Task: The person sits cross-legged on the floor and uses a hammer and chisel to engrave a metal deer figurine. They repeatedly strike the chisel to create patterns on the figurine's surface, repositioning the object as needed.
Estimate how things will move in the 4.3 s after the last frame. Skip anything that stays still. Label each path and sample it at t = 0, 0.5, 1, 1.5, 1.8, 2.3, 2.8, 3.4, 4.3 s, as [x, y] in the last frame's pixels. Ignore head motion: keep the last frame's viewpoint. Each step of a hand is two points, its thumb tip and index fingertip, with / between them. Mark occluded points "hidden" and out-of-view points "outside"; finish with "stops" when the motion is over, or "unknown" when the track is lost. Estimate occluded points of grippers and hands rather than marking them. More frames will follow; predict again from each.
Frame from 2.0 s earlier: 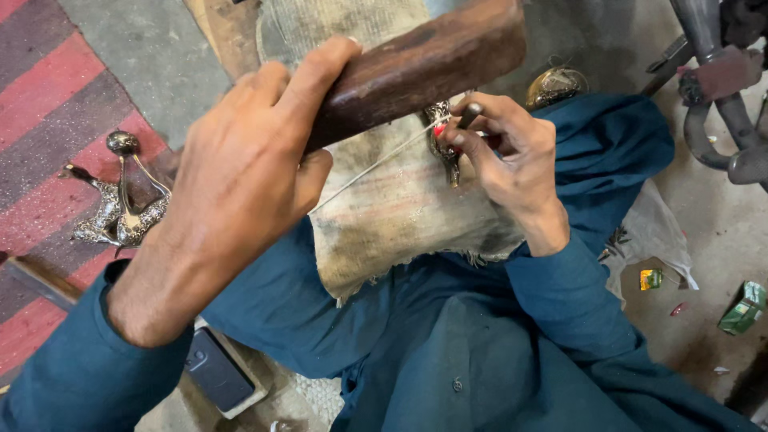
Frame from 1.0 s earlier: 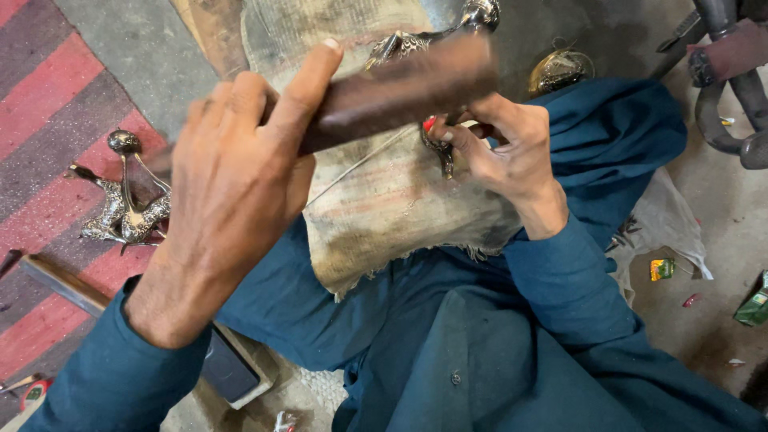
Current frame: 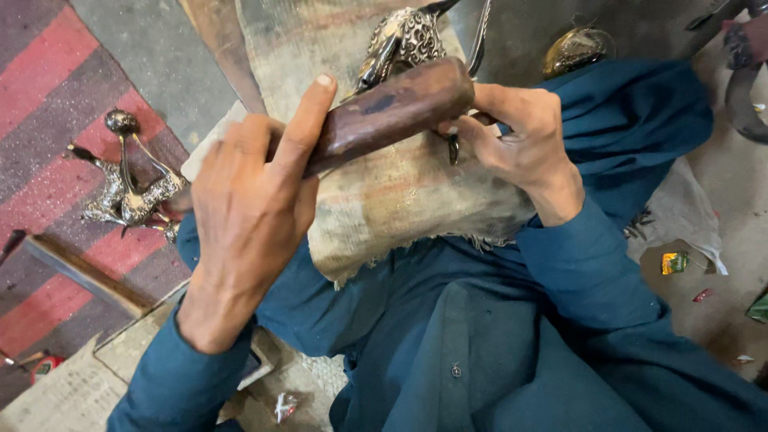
dark wooden mallet stick: [330, 136] [315, 146] [320, 151] [327, 132] [350, 116] [309, 132] [295, 124] [328, 134] [323, 153]
small steel chisel: hidden hidden hidden [465, 99] hidden hidden hidden hidden [543, 47]
left hand: [305, 162]/[324, 83] [296, 140]/[324, 91] [285, 146]/[313, 95] [301, 157]/[304, 83] [309, 136]/[327, 68] [295, 122]/[341, 67] [287, 118]/[322, 56] [314, 136]/[329, 72] [309, 204]/[297, 121]
right hand: [452, 117]/[449, 97] [450, 109]/[441, 92] [447, 116]/[442, 105] [450, 101]/[458, 77] [455, 99]/[462, 77] [450, 96]/[463, 85] [450, 97]/[450, 91] [466, 101]/[464, 96] [528, 55]/[535, 42]

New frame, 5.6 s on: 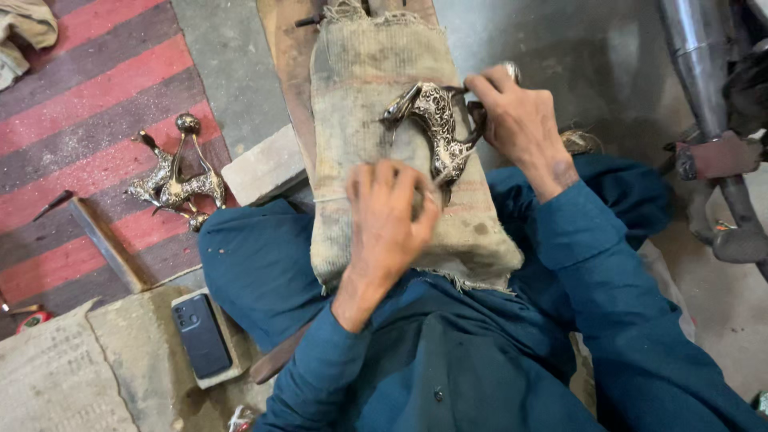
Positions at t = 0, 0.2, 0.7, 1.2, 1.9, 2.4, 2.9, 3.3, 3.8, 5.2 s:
dark wooden mallet stick: [300, 341] [300, 341] [300, 341] [300, 341] [300, 341] [300, 341] [300, 341] [300, 341] [300, 341] [326, 325]
small steel chisel: hidden hidden hidden hidden hidden hidden [514, 165] [494, 175] [495, 190] [475, 91]
engraved metal deer figurine: [444, 130] [444, 130] [435, 138] [431, 127] [439, 103] [424, 124] [427, 128] [427, 128] [449, 126] [463, 142]
thin white string: [336, 198] [436, 203] [434, 218] [407, 232] [382, 230] [381, 235] [440, 190] [402, 212] stops
left hand: [430, 199]/[420, 182] [432, 217]/[426, 199] [424, 239]/[421, 221] [453, 254]/[456, 243] [450, 249]/[467, 237] [446, 256]/[458, 240] [439, 204]/[435, 189] [340, 155]/[333, 127] [408, 90]/[412, 79] [345, 345]/[336, 313]
right hand: [482, 99]/[466, 77] [498, 136]/[496, 118] [471, 197]/[493, 135] [483, 209]/[480, 111] [440, 190]/[475, 108] [440, 205]/[462, 134] [494, 171]/[489, 146] [469, 176]/[493, 114] [476, 190]/[482, 126] [462, 99]/[471, 79]

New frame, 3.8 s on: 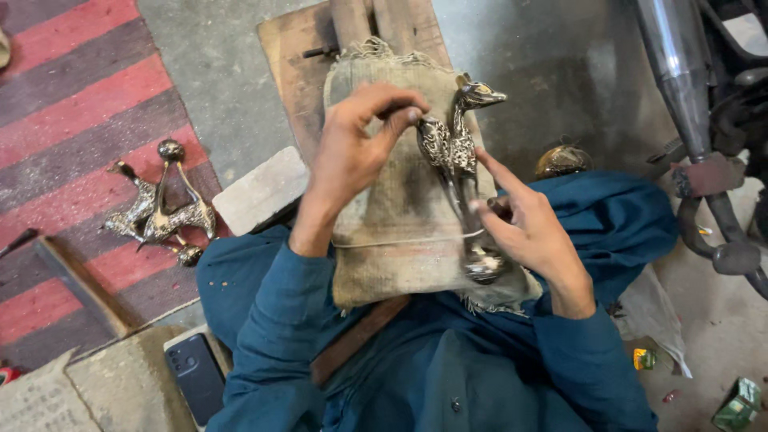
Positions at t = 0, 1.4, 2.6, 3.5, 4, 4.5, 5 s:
dark wooden mallet stick: [354, 341] [334, 352] [298, 200] [282, 198] [295, 190] [292, 189] [276, 192]
small steel chisel: [494, 208] [478, 116] hidden hidden hidden hidden hidden
engraved metal deer figurine: [450, 149] [452, 167] stops
left hand: [412, 116]/[416, 105] [348, 366]/[335, 334] [327, 225]/[309, 159] [311, 185]/[330, 146] [312, 193]/[316, 149] [313, 182]/[315, 143] [315, 177]/[323, 144]
right hand: [476, 208]/[480, 147] [466, 124]/[473, 105] [443, 154]/[447, 136] [450, 146]/[445, 134] [446, 148]/[447, 138] [431, 155]/[437, 136] [436, 156]/[432, 138]

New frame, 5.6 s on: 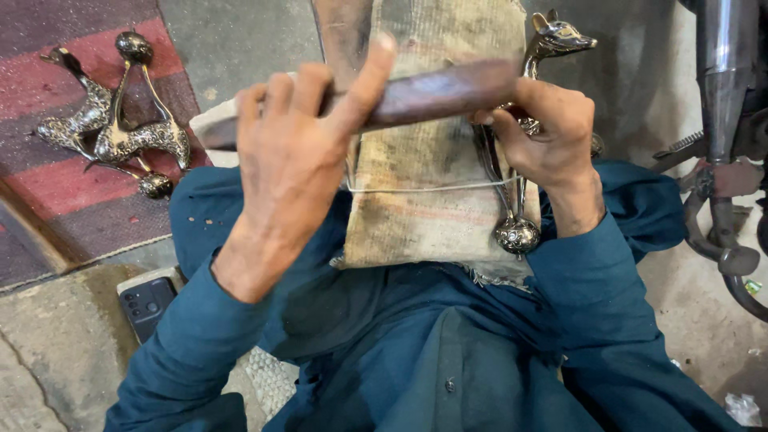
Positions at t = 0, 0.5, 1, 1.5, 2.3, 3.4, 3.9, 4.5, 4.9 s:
dark wooden mallet stick: [360, 108] [283, 83] [367, 105] [371, 59] [413, 48] [356, 46] [358, 46] [347, 50] [302, 64]
small steel chisel: hidden [536, 83] [511, 89] [511, 88] [507, 90] [506, 89] [503, 90] [555, 70] [512, 74]
left hand: [329, 112]/[376, 55] [368, 152]/[318, 75] [353, 159]/[339, 76] [333, 109]/[357, 7] [342, 77]/[401, 0] [339, 62]/outside [331, 52]/outside [341, 119]/[332, 19] [336, 140]/[277, 57]
right hand: [489, 108]/[485, 99] [522, 85]/[541, 62] [498, 90]/[511, 77] [498, 91]/[514, 71] [497, 91]/[508, 75] [499, 101]/[519, 62] [489, 97]/[498, 74] [529, 78]/[541, 57] [498, 83]/[512, 63]

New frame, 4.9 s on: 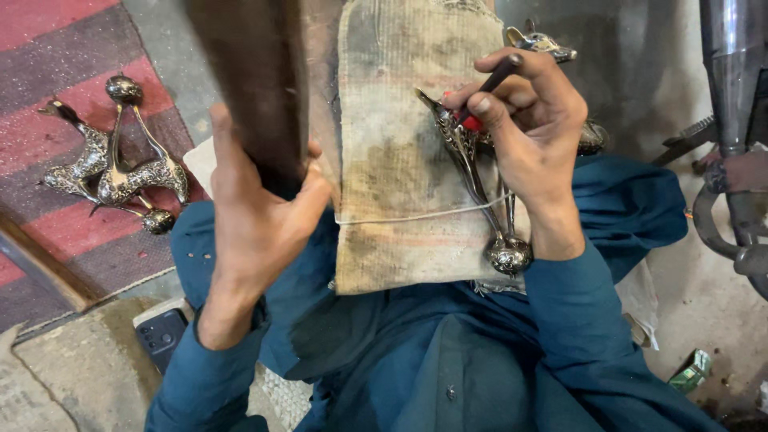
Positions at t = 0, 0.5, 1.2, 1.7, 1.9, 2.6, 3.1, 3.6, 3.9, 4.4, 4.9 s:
dark wooden mallet stick: [266, 102] [317, 98] [324, 63] [327, 52] [318, 48] [327, 43] [313, 50] [304, 47] [317, 64] [300, 63] [317, 52]
small steel chisel: [488, 85] [484, 81] [482, 77] [480, 76] [479, 77] [478, 78] [476, 83] [472, 87] [470, 88] [473, 86] [474, 76]
left hand: [311, 171]/[240, 100] [315, 156]/[283, 70] [288, 110]/outside [298, 71]/[340, 0] [286, 68]/outside [290, 80]/[329, 5] [293, 78]/[311, 8] [292, 80]/outside [273, 77]/[324, 6] [279, 82]/[321, 8] [301, 108]/[298, 5]
right hand: [475, 96]/[487, 74] [471, 85]/[484, 64] [467, 85]/[481, 64] [463, 86]/[479, 64] [464, 84]/[480, 65] [463, 90]/[477, 68] [458, 89]/[469, 70] [458, 96]/[469, 72] [457, 96]/[464, 73] [459, 95]/[466, 68] [460, 84]/[475, 64]

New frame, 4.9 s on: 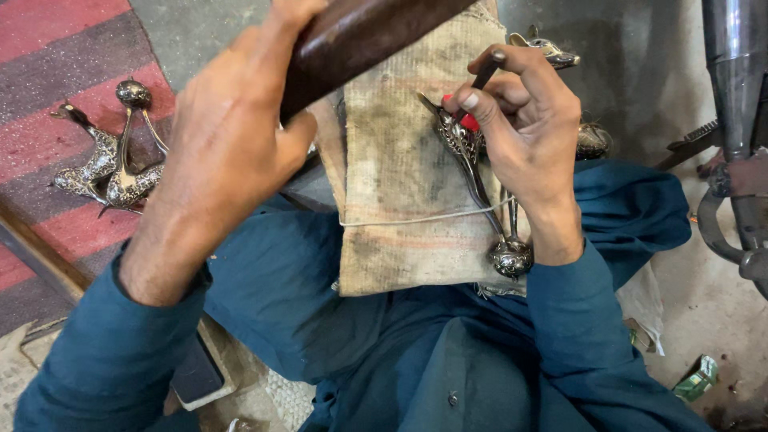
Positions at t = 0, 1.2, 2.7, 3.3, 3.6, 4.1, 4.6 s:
dark wooden mallet stick: [324, 58] [322, 38] [265, 290] [293, 235] [315, 187] [339, 146] [311, 129]
small steel chisel: [479, 82] [474, 79] [558, 136] [453, 108] [452, 107] [454, 110] [448, 112]
left hand: [307, 112]/[306, 13] [310, 88]/outside [283, 305]/[268, 275] [320, 253]/[273, 212] [314, 221]/[291, 148] [310, 177]/[344, 85] [289, 152]/[333, 64]
right hand: [465, 89]/[480, 69] [462, 90]/[467, 62] [543, 138]/[556, 119] [447, 116]/[447, 86] [444, 114]/[445, 90] [442, 119]/[443, 86] [444, 121]/[437, 90]

